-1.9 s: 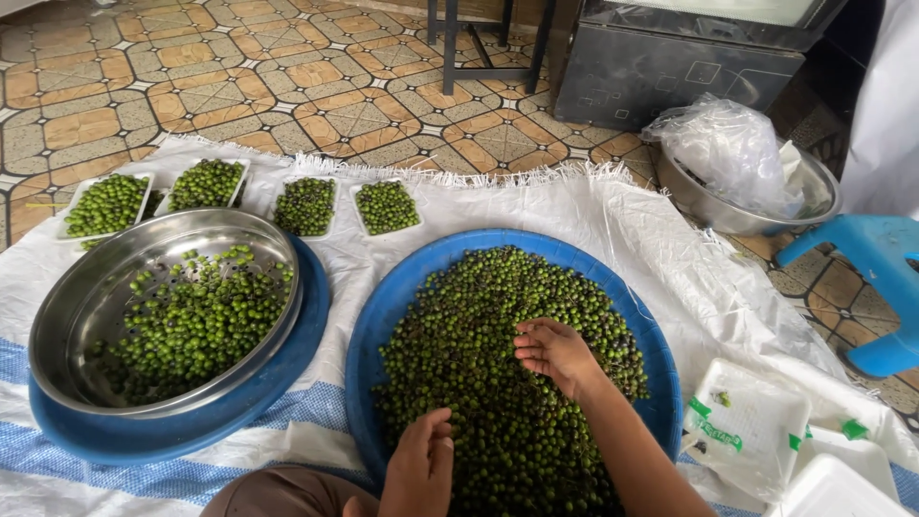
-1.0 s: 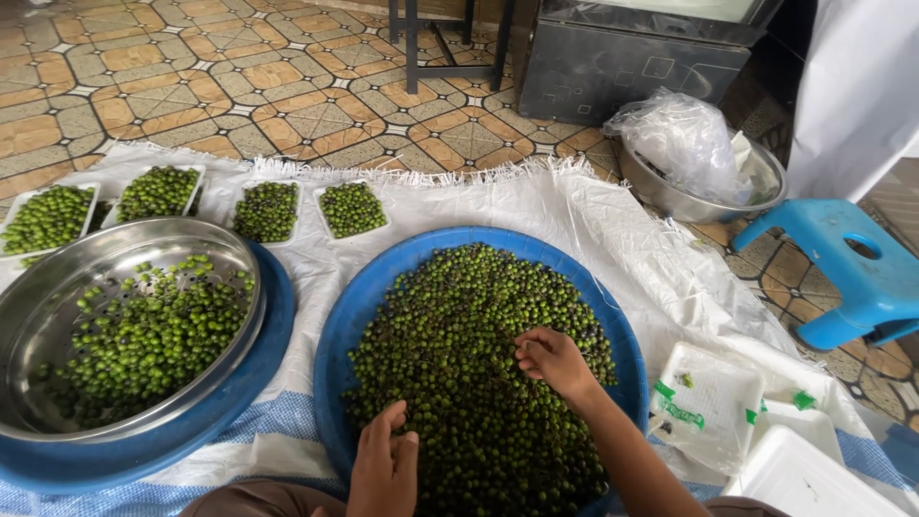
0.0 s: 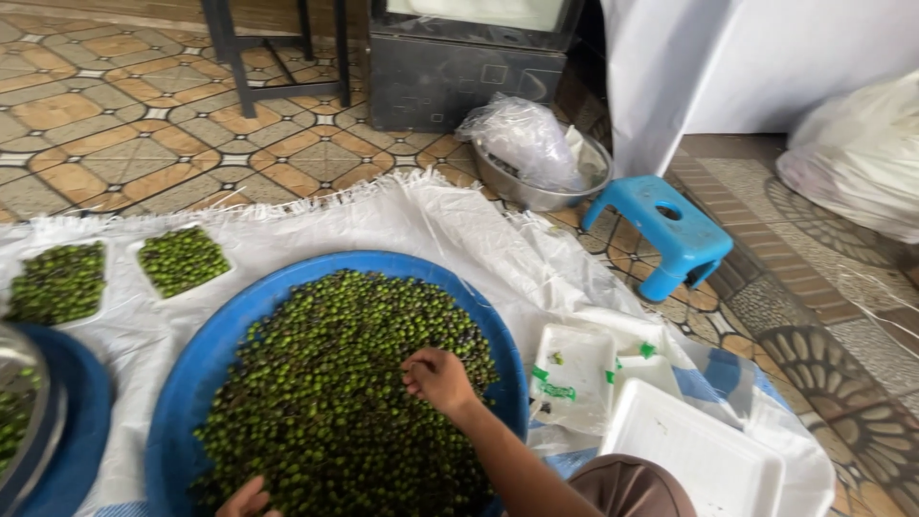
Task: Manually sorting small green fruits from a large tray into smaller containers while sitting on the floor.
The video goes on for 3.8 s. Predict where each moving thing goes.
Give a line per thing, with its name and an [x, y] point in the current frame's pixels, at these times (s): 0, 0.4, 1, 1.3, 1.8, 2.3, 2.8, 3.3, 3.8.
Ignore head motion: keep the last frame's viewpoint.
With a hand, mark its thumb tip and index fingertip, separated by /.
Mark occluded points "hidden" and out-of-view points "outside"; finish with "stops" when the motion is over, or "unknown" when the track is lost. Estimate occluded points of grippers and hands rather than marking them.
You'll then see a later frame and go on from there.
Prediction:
right hand: [416, 364]/[402, 369] [416, 364]/[402, 371] [415, 366]/[404, 371] [399, 376]/[390, 378] [396, 383]/[386, 388] [367, 409]/[356, 414] outside/[285, 502] [367, 402]/[347, 386] [375, 403]/[377, 406]

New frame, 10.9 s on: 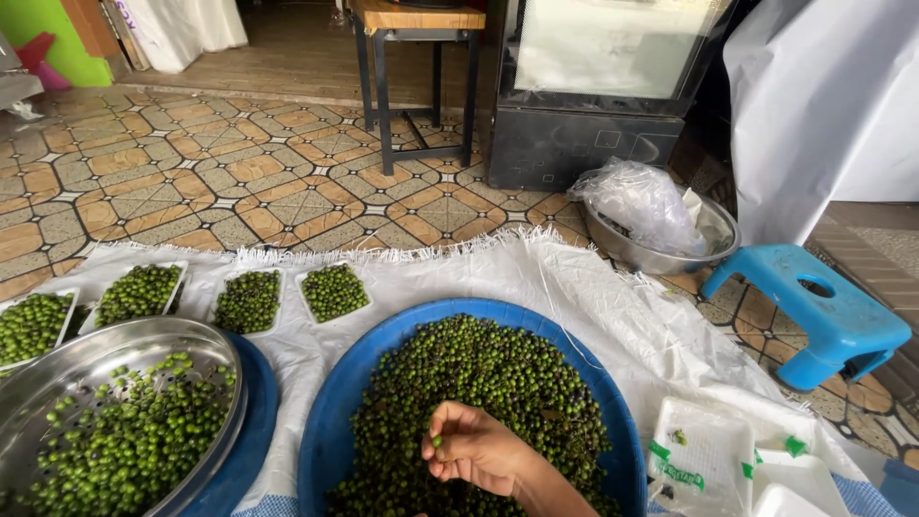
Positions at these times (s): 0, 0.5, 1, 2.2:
small bunch of green fruits: [437, 442] [440, 428] [412, 482] hidden
right hand: [434, 458]/[437, 434] [440, 424]/[429, 422] [412, 474]/[402, 478] [432, 509]/[413, 496]

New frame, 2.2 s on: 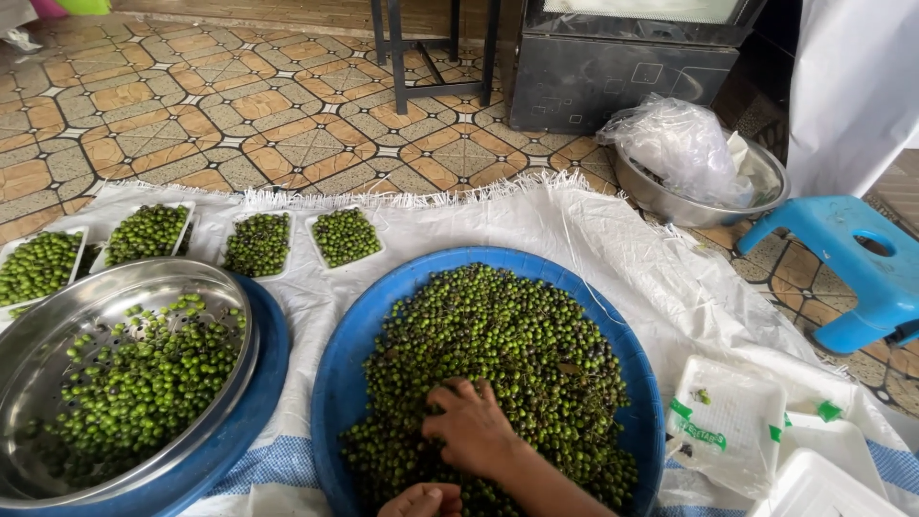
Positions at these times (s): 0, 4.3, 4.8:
right hand: [446, 452]/[428, 439] [424, 371]/[419, 366] [433, 407]/[414, 409]

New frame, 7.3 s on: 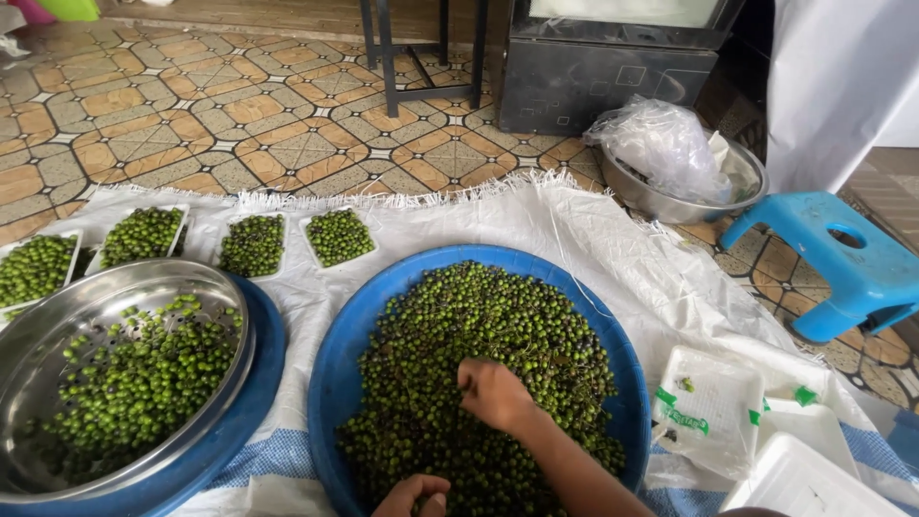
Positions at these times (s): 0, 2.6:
right hand: [469, 401]/[468, 392] [487, 378]/[467, 375]

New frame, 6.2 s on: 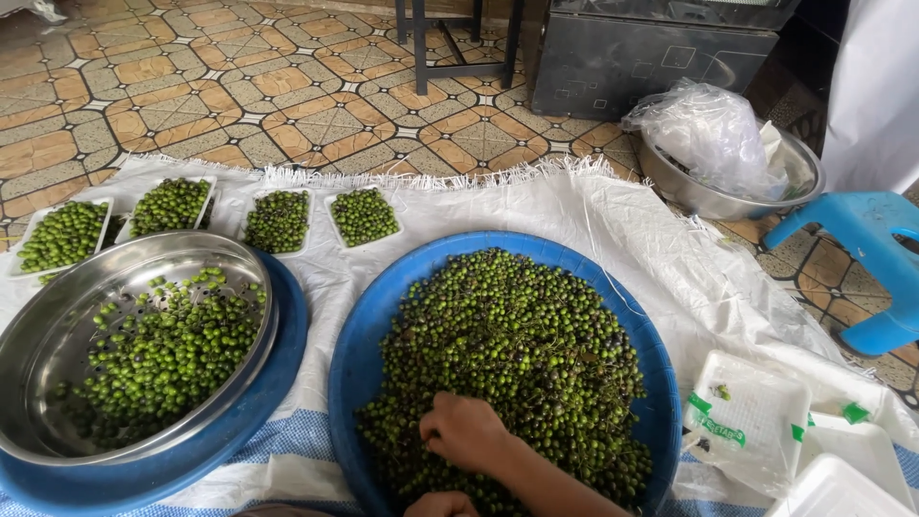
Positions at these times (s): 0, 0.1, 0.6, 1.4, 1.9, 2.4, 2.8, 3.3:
small bunch of green fruits: hidden hidden [381, 464] [386, 469] [397, 471] [398, 464] [380, 432] [378, 408]
small bunch of green fruits: hidden hidden hidden hidden [448, 405] [454, 384] [459, 363] [445, 378]
left hand: outside [465, 514]/outside [336, 438]/[378, 437] [355, 431]/[394, 435] [373, 427]/[406, 439] [380, 419]/[402, 444] [334, 399]/[378, 417] [326, 392]/[375, 399]
right hand: [426, 438]/[428, 445] [427, 448]/[422, 449] [431, 409]/[434, 413] [423, 448]/[431, 446] [424, 387]/[431, 389] [451, 356]/[437, 364] [502, 323]/[443, 336] [486, 331]/[426, 349]

